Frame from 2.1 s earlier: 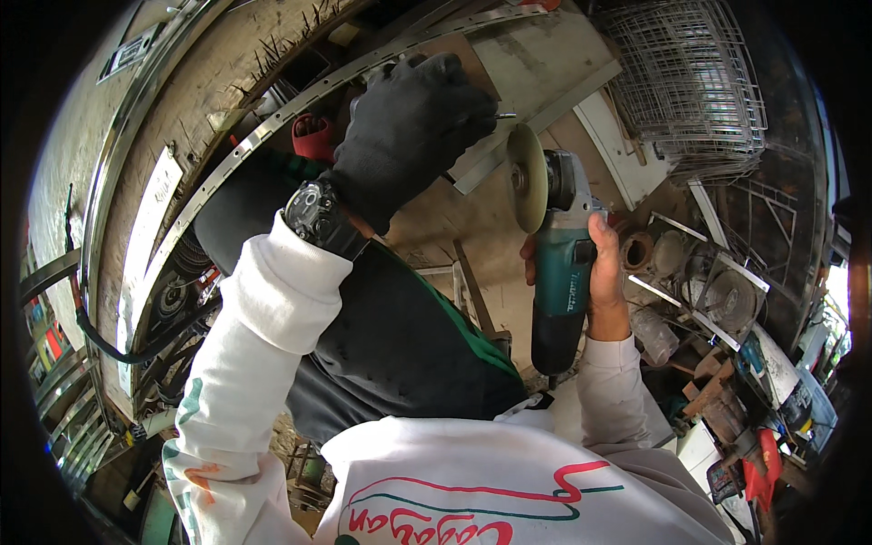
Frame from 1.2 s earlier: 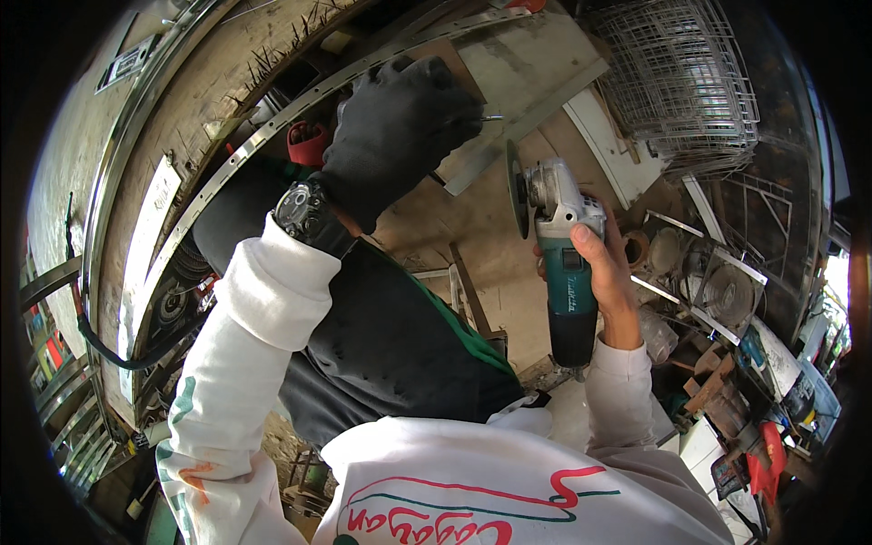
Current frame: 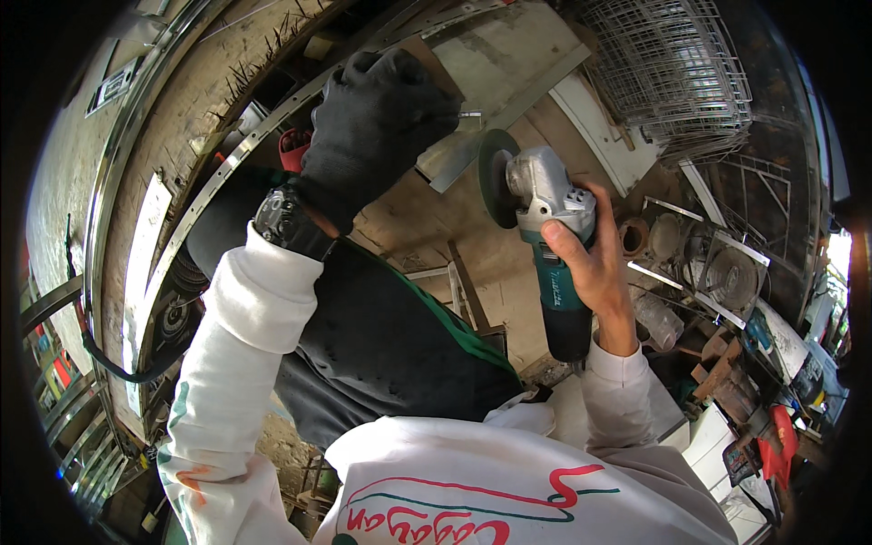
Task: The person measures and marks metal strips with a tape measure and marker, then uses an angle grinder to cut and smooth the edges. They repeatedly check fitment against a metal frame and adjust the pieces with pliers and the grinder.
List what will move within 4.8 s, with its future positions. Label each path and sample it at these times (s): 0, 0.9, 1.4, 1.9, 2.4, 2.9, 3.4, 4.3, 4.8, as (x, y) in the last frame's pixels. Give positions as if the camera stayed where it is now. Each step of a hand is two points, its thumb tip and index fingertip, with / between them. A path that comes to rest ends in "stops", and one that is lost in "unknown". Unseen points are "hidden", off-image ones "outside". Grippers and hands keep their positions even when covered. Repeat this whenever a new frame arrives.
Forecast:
teal angle grinder: (556, 234) (567, 174) (567, 167) (575, 191) (568, 214) (556, 211) (537, 222) (568, 173) (566, 165)
left hand: (436, 121)/(443, 108) (431, 115)/(444, 100) (435, 117)/(443, 99) (445, 142)/(453, 115) (448, 103)/(445, 92) (439, 106)/(443, 79) (441, 104)/(441, 71) (429, 126)/(437, 103) (436, 124)/(441, 113)
right hand: (544, 227)/(568, 187) (526, 172)/(588, 127) (527, 159)/(589, 119) (542, 179)/(598, 151) (539, 209)/(591, 169) (518, 217)/(578, 164) (498, 233)/(562, 175) (528, 169)/(588, 124) (528, 156)/(583, 111)

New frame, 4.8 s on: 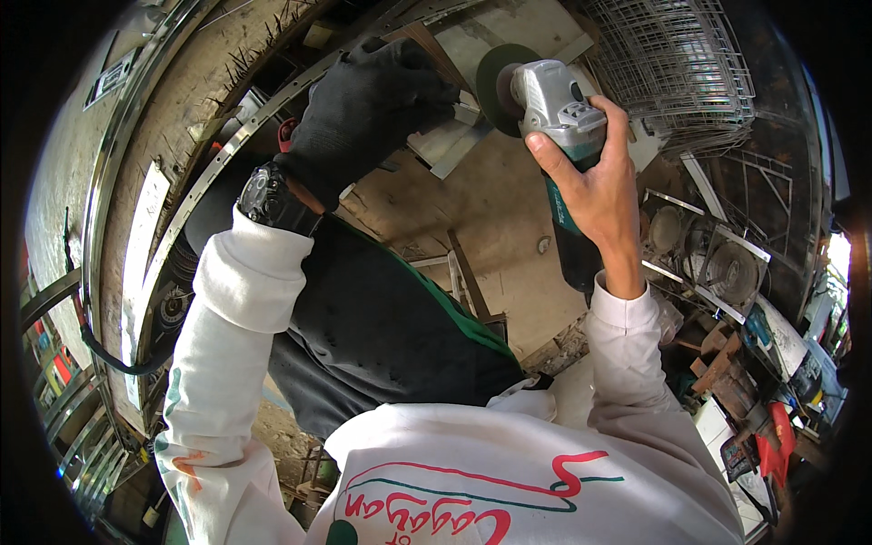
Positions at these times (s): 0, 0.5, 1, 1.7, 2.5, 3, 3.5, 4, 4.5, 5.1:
teal angle grinder: (568, 153) (576, 152) (577, 207) (580, 211) (547, 222) (543, 216) (541, 227) (567, 217) (572, 167) (563, 148)
small metal piece: (463, 108) (462, 106) (457, 48) (429, 90) (460, 108) (460, 108) (459, 108) (459, 125) (463, 110) (464, 109)
left hand: (437, 110)/(443, 98) (451, 134)/(450, 92) (456, 75)/(455, 47) (407, 96)/(426, 79) (424, 128)/(444, 109) (425, 127)/(444, 107) (427, 122)/(438, 114) (432, 133)/(444, 122) (435, 123)/(447, 106) (439, 122)/(446, 104)
right hand: (530, 142)/(586, 99) (538, 134)/(590, 106) (556, 194)/(596, 169) (558, 202)/(605, 169) (511, 232)/(567, 170) (507, 225)/(562, 165) (507, 239)/(560, 174) (535, 215)/(588, 168) (533, 157)/(595, 118) (524, 142)/(587, 96)

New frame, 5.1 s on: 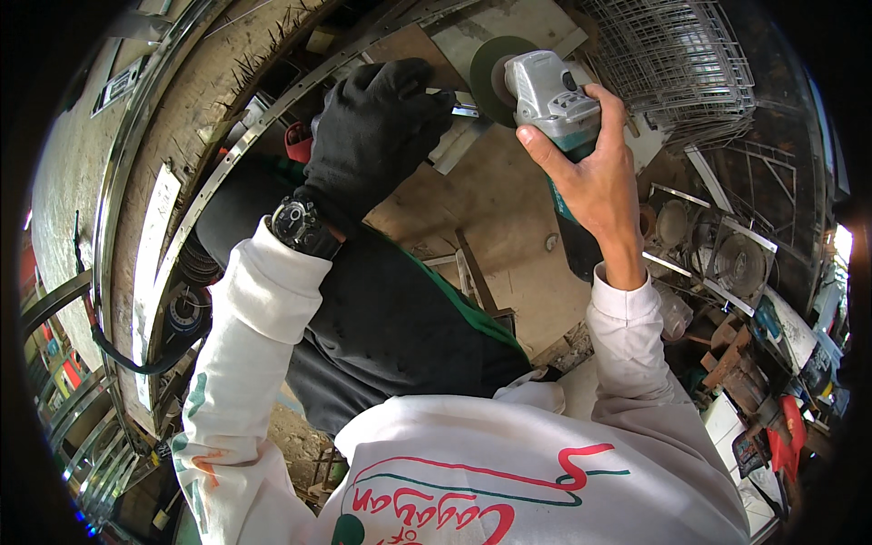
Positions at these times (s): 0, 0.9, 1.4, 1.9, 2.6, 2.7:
teal angle grinder: (561, 140) (581, 131) (585, 161) (585, 164) (574, 183) (572, 186)
left hand: (439, 119)/(445, 102) (453, 109)/(444, 99) (464, 98)/(454, 87) (459, 93)/(452, 82) (453, 110)/(458, 91) (447, 112)/(454, 91)
right hand: (522, 136)/(583, 88) (565, 131)/(609, 99) (564, 156)/(607, 126) (573, 161)/(600, 134) (558, 172)/(593, 137) (553, 177)/(590, 138)

